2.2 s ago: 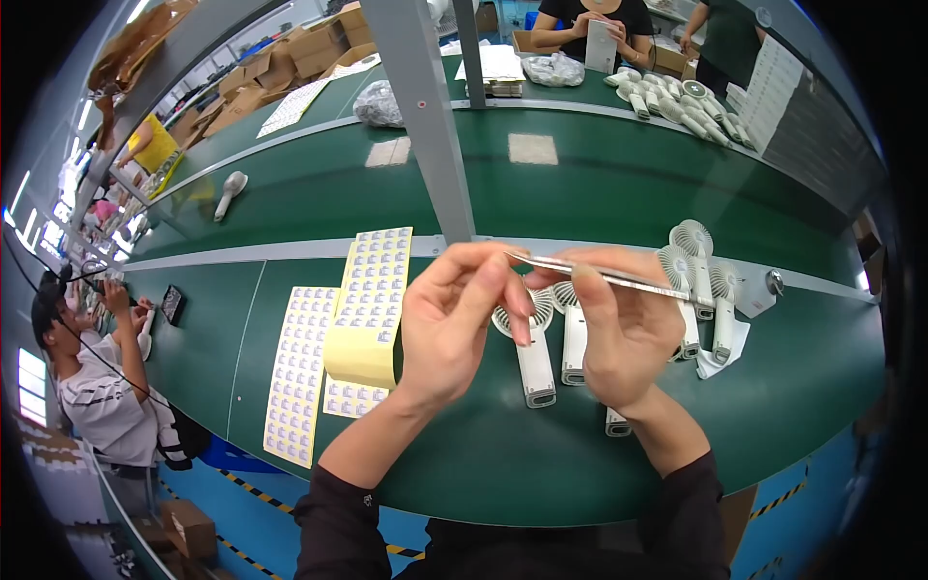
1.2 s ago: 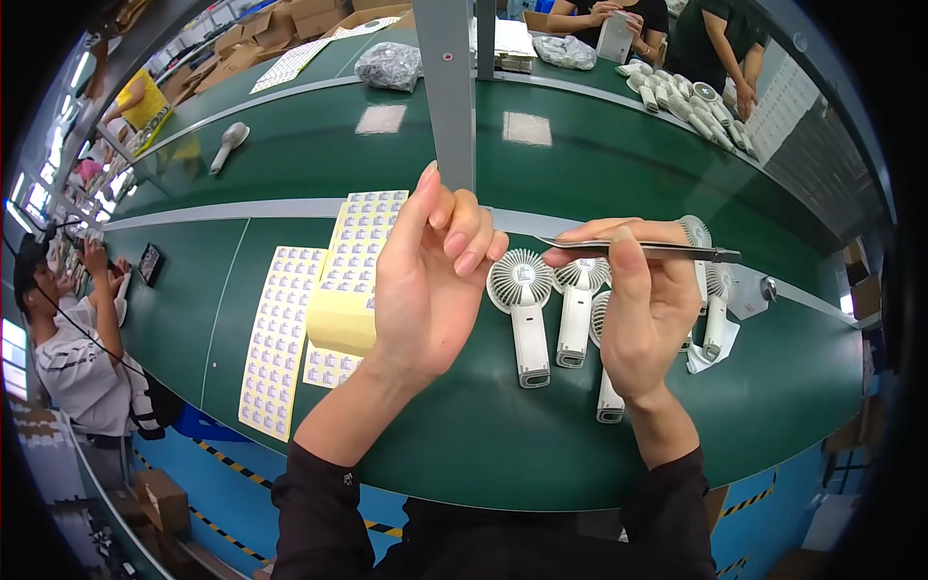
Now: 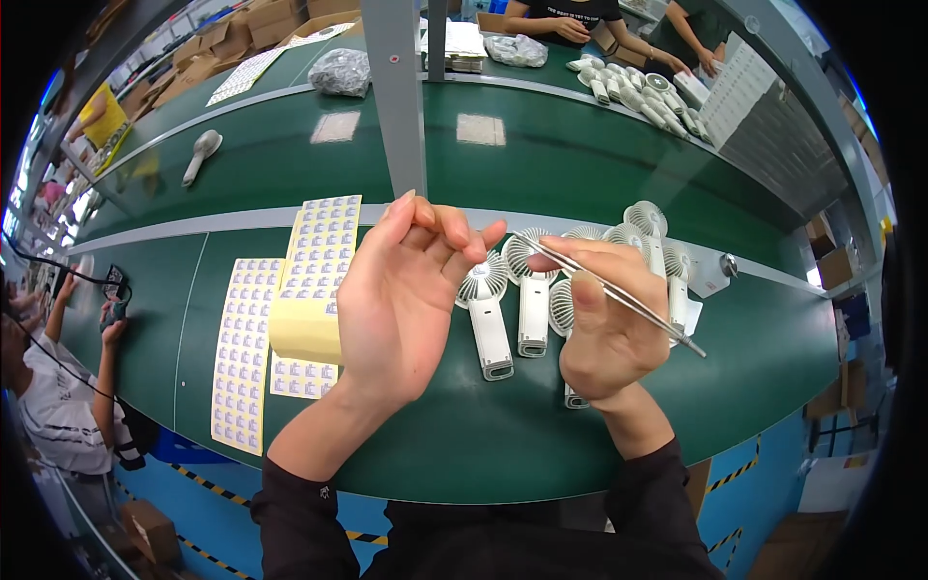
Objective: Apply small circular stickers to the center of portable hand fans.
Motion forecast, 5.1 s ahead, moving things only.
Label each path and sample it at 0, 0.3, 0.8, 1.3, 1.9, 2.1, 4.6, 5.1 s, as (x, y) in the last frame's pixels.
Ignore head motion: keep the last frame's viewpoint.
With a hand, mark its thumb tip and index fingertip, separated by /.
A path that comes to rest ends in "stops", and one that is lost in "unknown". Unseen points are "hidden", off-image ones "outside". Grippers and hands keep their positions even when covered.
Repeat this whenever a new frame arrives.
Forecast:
metal tweezers: (612, 291) (600, 292) (596, 293) (601, 285) (606, 281) (599, 285) (763, 385) (747, 433)
left hand: (388, 196)/(424, 232) (392, 201)/(430, 239) (397, 201)/(428, 239) (388, 195)/(417, 232) (394, 198)/(423, 233) (389, 196)/(418, 231) (229, 564)/(180, 456) unknown
right hand: (560, 276)/(578, 247) (543, 273)/(566, 244) (539, 269)/(561, 242) (544, 268)/(566, 241) (544, 268)/(563, 238) (542, 269)/(560, 240) (799, 428)/(784, 366) (735, 338)/(713, 296)

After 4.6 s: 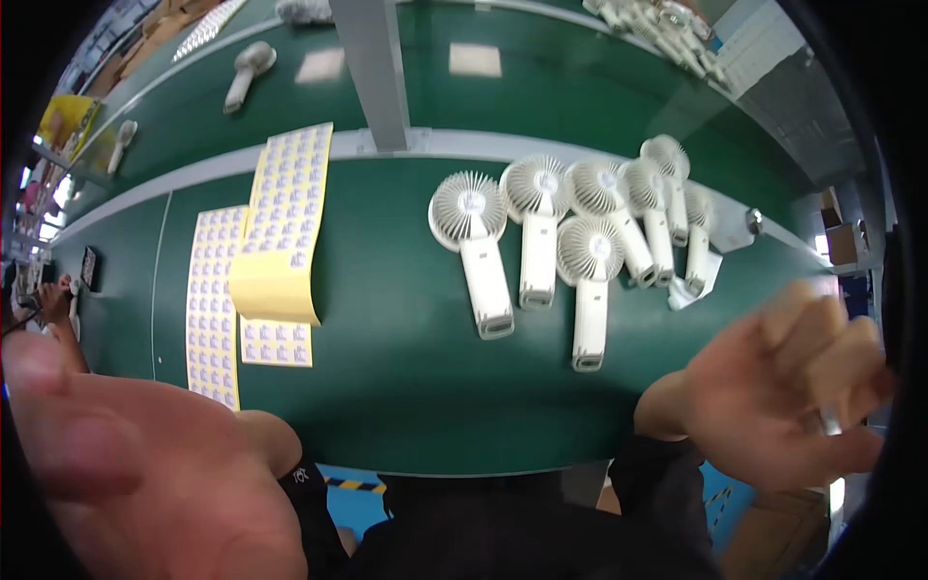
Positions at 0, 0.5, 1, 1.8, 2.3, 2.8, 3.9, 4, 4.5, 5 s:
metal tweezers: (829, 422) (797, 472) (571, 232) (495, 361) (494, 358) (498, 355) (469, 363) stops
curled yellow sticker sheet: (283, 225) (283, 225) (283, 225) (283, 225) (283, 225) (283, 225) (320, 220) (330, 208) (367, 196) (358, 203)
white handheld fan: (248, 71) (248, 71) (248, 71) (248, 71) (248, 71) (248, 71) (248, 71) (248, 71) (371, 45) (445, 72)
right hand: (845, 480)/(853, 402) (817, 356)/(807, 295) (540, 249)/(533, 260) (495, 368)/(492, 357) (485, 372)/(463, 358) (487, 363)/(481, 327) (484, 144)/(483, 130) (473, 88)/(475, 84) (399, 57)/(430, 60) (438, 67)/(440, 67)

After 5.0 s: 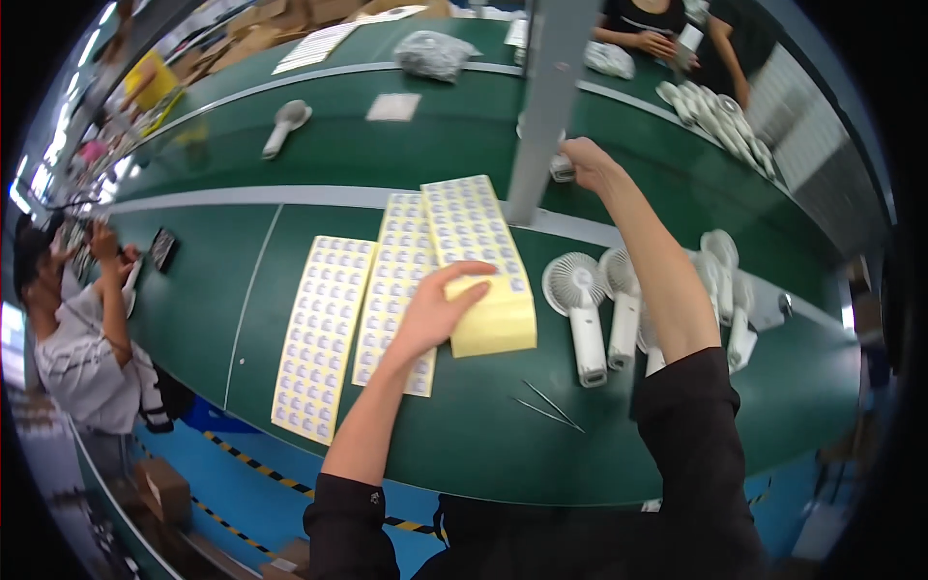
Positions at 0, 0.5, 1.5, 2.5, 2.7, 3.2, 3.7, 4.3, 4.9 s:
curled yellow sticker sheet: (478, 261) (562, 302) (414, 162) (490, 269) (494, 272) (520, 282) (519, 282) (535, 275) (536, 278)
white handheld fan: (561, 159) (724, 276) (630, 354) (558, 382) (551, 385) (534, 396) stops
left hand: (486, 289)/(491, 275) (538, 429)/(550, 400) (425, 238)/(423, 223) (495, 289)/(500, 261) (499, 290)/(503, 260) (517, 316)/(528, 288) (514, 306)/(518, 277) (532, 324)/(533, 266) (536, 325)/(534, 267)
right hand: (542, 146)/(542, 145) (668, 280)/(654, 260) (606, 380)/(589, 349) (567, 419)/(545, 398) (554, 420)/(551, 403) (578, 330)/(585, 300) (566, 333)/(566, 319) (534, 374)/(534, 364) (535, 374)/(533, 365)

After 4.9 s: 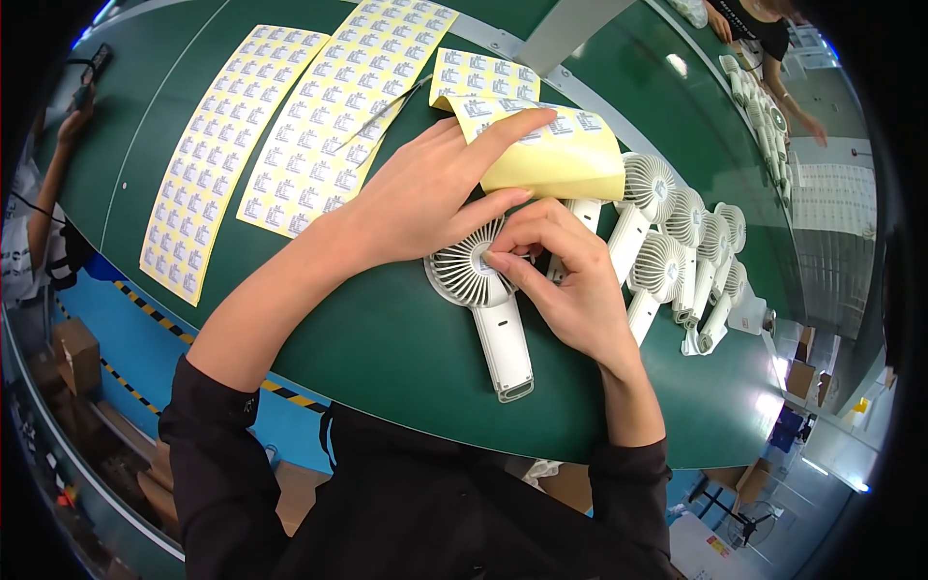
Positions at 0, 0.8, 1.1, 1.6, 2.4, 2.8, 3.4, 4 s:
curled yellow sticker sheet: (536, 138) (536, 136) (535, 131) (376, 9) (401, 26) (381, 23) (299, 11) (445, 44)
white handheld fan: (490, 299) (490, 299) (487, 296) (660, 103) (651, 54) stops
white handheld fan: outside outside outside outside outside outside hidden (715, 286)
left hand: (520, 196)/(552, 114) (518, 194)/(548, 115) (511, 173)/(538, 110) (370, 23)/(389, 0) (449, 103)/(451, 44) (419, 95)/(421, 38) (343, 88)/(331, 3) (489, 169)/(474, 45)
right hand: (497, 264)/(498, 250) (497, 245)/(531, 227) (493, 349)/(533, 316) (687, 111)/(671, 125) outside (580, 3)/(589, 5) (673, 252)/(695, 228) (608, 296)/(647, 280)

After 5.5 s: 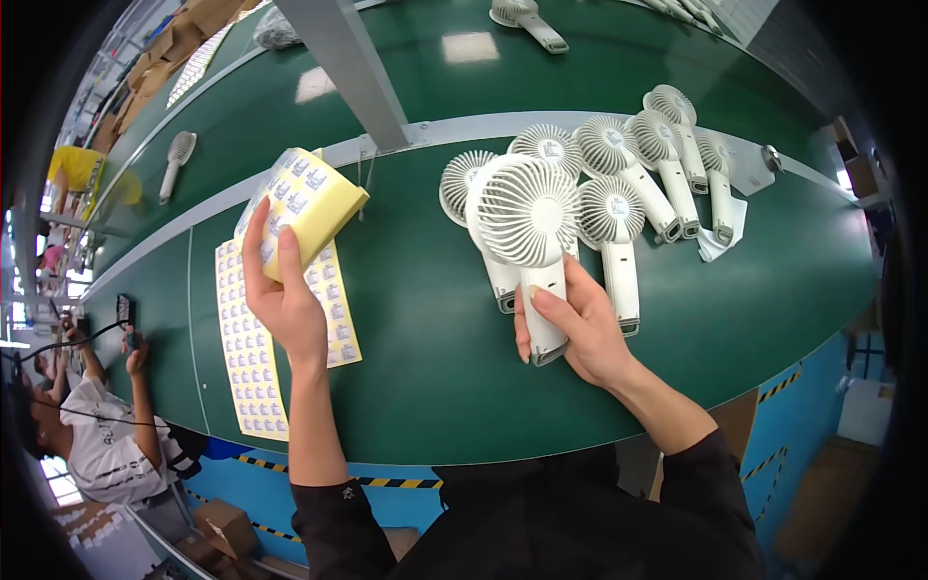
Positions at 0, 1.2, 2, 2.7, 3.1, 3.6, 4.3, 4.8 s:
curled yellow sticker sheet: (304, 207) (425, 227) (461, 214) (462, 211) (318, 212) (357, 218) (378, 234) (374, 224)
white handheld fan: (534, 249) (450, 330) (438, 315) (429, 292) (438, 337) (461, 328) (462, 338) (446, 343)
left hand: (281, 232)/(267, 200) (482, 380)/(473, 305) (462, 370)/(457, 307) (452, 345)/(435, 281) (270, 240)/(274, 207) (342, 249)/(330, 206) (363, 252)/(361, 206) (382, 255)/(377, 223)
right hand: (534, 292)/(524, 272) (481, 390)/(452, 351) (458, 386)/(450, 340) (433, 360)/(450, 317) (444, 381)/(465, 353) (461, 364)/(488, 352) (456, 377)/(499, 367) (413, 269)/(403, 252)

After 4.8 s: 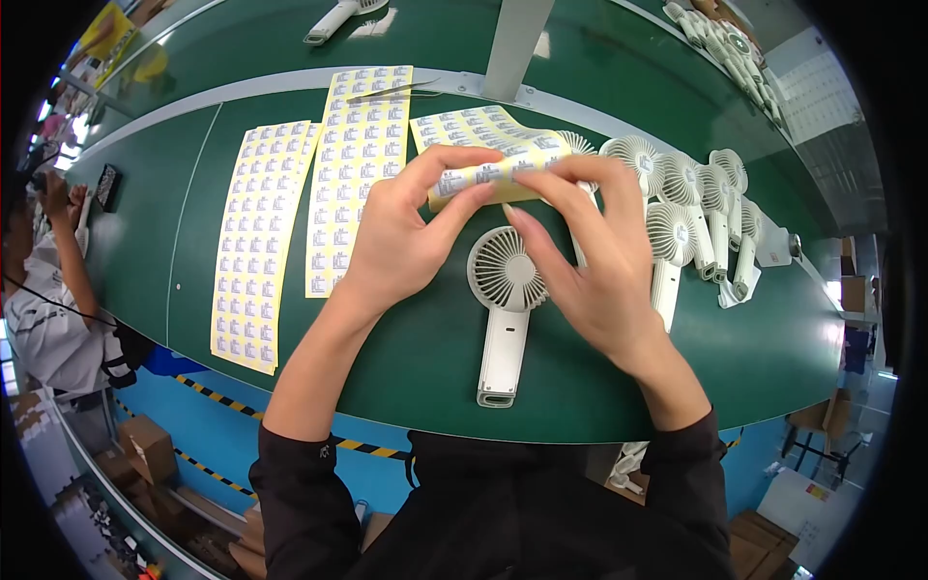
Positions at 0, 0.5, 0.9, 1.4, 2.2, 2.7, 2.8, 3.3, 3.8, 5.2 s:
curled yellow sticker sheet: (490, 155) (482, 147) (470, 132) (470, 132) (426, 103) (353, 85) (364, 87) (356, 89) (376, 101) (434, 124)
white handheld fan: (508, 304) (508, 304) (508, 304) (508, 304) (508, 304) (617, 82) (603, 76) (585, 28) stops
white handheld fan: (345, 16) (345, 16) (345, 16) (345, 16) (345, 16) (345, 16) (345, 16) outside outside (596, 149)
left hand: (487, 190)/(492, 156) (483, 182)/(473, 129) (464, 160)/(451, 109) (457, 158)/(449, 105) (404, 132)/(381, 88) (333, 121)/(308, 89) (345, 123)/(320, 91) (374, 129)/(338, 92) (394, 131)/(364, 92) (460, 179)/(462, 133)
right hand: (524, 216)/(535, 194) (539, 253)/(547, 243) (529, 266)/(540, 256) (528, 268)/(538, 257) (494, 282)/(520, 213) (594, 76)/(620, 28) (581, 61)/(605, 27) (468, 16)/(506, 31) (565, 28)/(572, 27) (591, 222)/(563, 170)

